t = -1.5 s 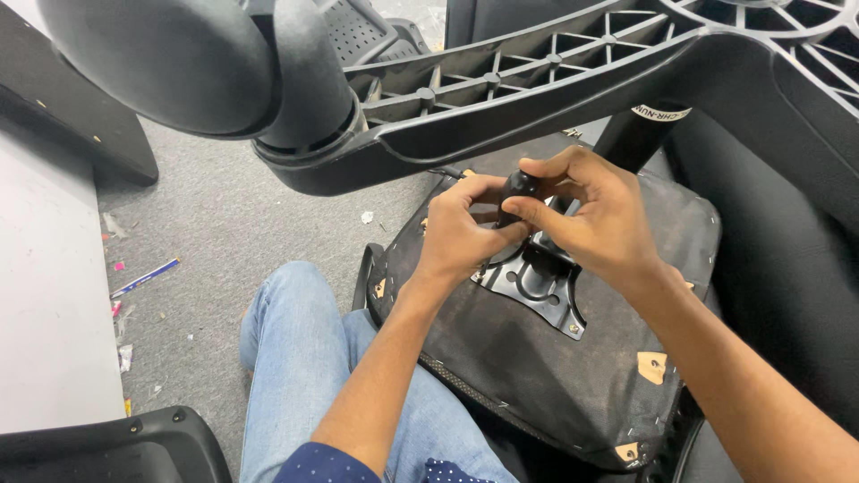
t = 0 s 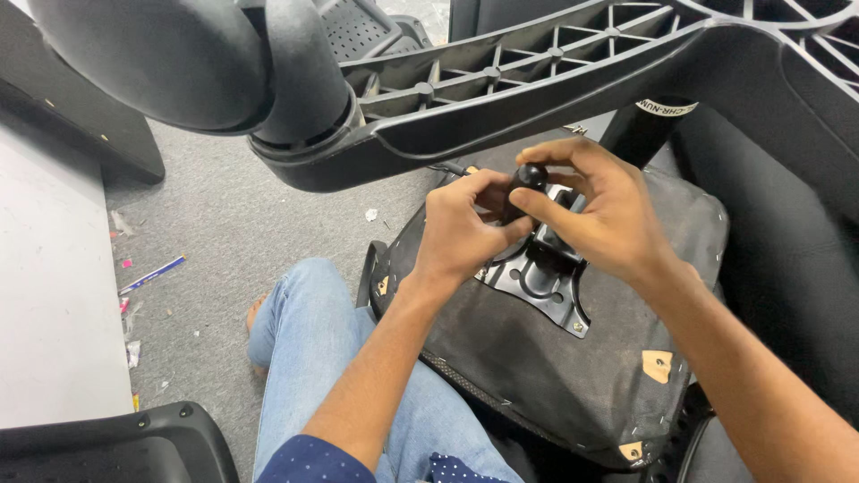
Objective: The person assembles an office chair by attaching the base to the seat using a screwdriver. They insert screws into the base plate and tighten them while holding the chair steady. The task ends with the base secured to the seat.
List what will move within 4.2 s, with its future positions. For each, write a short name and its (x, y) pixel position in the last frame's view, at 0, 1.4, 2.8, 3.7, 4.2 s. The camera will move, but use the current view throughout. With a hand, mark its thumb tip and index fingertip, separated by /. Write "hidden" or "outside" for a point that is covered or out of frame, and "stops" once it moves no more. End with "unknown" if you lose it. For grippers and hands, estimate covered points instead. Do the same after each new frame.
left hand: (531, 221)/(520, 186) (535, 229)/(525, 200) (551, 215)/(549, 217) (538, 215)/(536, 222) (540, 220)/(533, 231)
right hand: (523, 198)/(530, 153) (542, 208)/(520, 157) (528, 206)/(534, 161) (522, 211)/(510, 165) (525, 215)/(514, 167)

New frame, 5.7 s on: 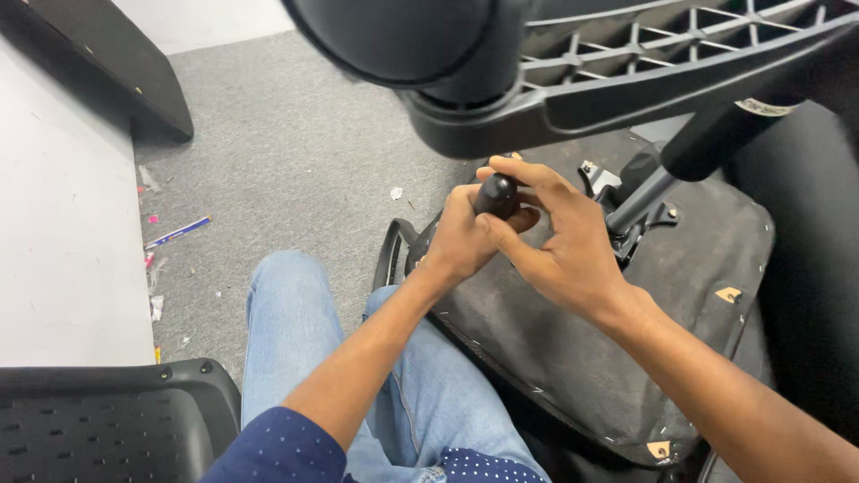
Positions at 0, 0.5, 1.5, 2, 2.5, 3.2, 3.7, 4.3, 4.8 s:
black-handled screwdriver: (495, 196) (296, 216) (287, 167) (335, 111) (381, 51) outside outside outside (590, 6)
left hand: (524, 217)/(526, 216) (357, 232)/(365, 222) (334, 232)/(346, 211) (183, 236)/(205, 237) (328, 32)/(353, 55) outside outside (591, 30)/(578, 50) (594, 44)/(584, 58)
right hand: (484, 226)/(490, 163) (269, 256)/(266, 186) (235, 158)/(249, 124) (302, 120)/(342, 111) (344, 36)/(380, 48) outside outside outside outside

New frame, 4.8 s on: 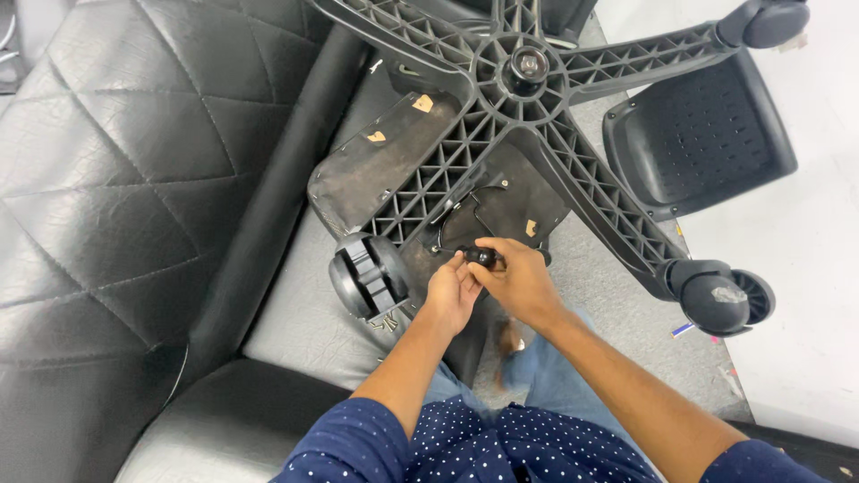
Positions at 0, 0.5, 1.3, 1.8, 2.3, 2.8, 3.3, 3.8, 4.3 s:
left hand: (458, 252)/(472, 252) (465, 245)/(481, 242) (470, 247)/(487, 245) (470, 246)/(486, 244) (470, 246)/(484, 243) (464, 246)/(495, 242) (469, 243)/(495, 242) (468, 245)/(493, 245) (467, 246)/(489, 246)
right hand: (475, 268)/(479, 242) (486, 259)/(486, 233) (492, 261)/(492, 233) (491, 261)/(491, 233) (487, 261)/(487, 231) (486, 267)/(492, 239) (493, 264)/(495, 235) (491, 260)/(495, 232) (497, 267)/(490, 232)

